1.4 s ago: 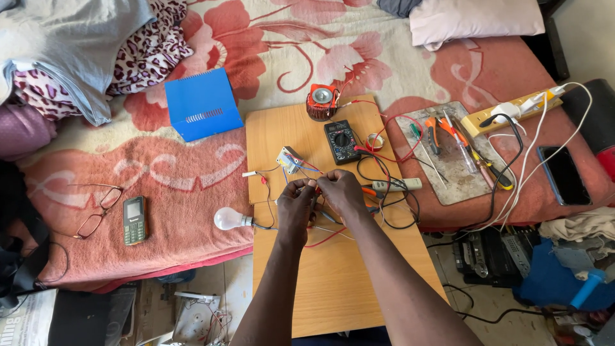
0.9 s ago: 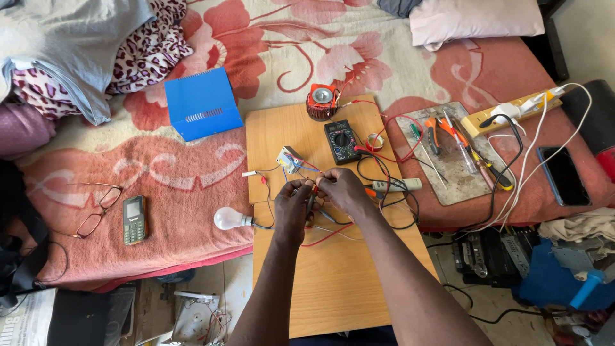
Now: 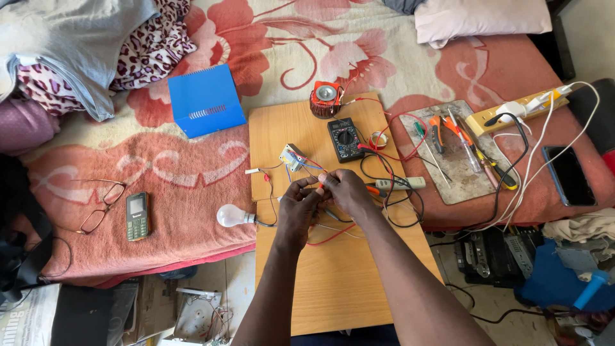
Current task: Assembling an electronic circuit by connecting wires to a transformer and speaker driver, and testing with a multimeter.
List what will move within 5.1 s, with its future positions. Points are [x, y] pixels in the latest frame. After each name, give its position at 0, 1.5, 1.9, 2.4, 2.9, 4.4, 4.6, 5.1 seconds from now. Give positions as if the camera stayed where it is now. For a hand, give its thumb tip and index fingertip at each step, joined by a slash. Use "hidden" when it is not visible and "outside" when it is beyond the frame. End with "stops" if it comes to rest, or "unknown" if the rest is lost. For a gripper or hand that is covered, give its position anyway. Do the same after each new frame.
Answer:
left hand: [321, 190]/[316, 182] [314, 218]/[313, 205] [315, 217]/[314, 205] [317, 216]/[313, 206] [318, 217]/[313, 207] [319, 218]/[314, 206] [319, 218]/[315, 206] [315, 218]/[315, 219]
right hand: [320, 175]/[321, 183] [334, 175]/[333, 178] [344, 203]/[345, 202] [337, 204]/[338, 204] [334, 208]/[336, 206] [335, 209]/[329, 205] [335, 209]/[329, 206] [293, 190]/[305, 170]

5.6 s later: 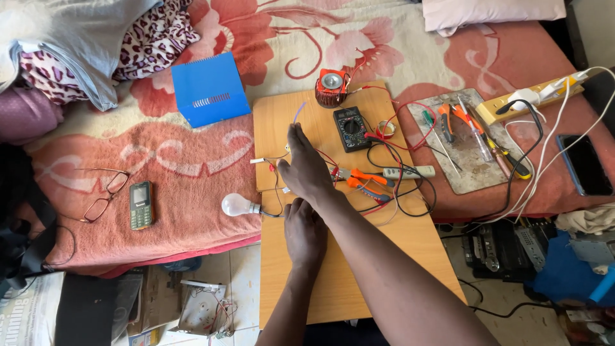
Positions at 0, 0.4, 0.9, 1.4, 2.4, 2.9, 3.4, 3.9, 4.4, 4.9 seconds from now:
blue transformer wire: [299, 112] [270, 123] [287, 141] [278, 120] [289, 135] stops
left hand: [313, 216]/[317, 215] [313, 213]/[319, 214] [315, 211]/[320, 202] [314, 210]/[318, 200] [321, 206]/[318, 193] stops
right hand: [281, 163]/[290, 127] [274, 169]/[280, 134] [282, 175]/[294, 143] [284, 175]/[288, 140] [358, 207]/[356, 197] [342, 208]/[338, 200] stops

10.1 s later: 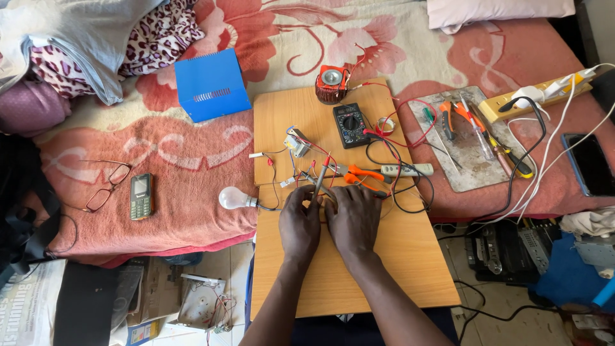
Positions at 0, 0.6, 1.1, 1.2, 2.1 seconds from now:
left hand: [318, 195]/[313, 189] [320, 196]/[314, 188] [313, 209]/[315, 192] stops
right hand: [329, 201]/[332, 190] [331, 197]/[332, 192] [348, 193]/[344, 183] [348, 193]/[345, 186] [246, 335]/[244, 345]

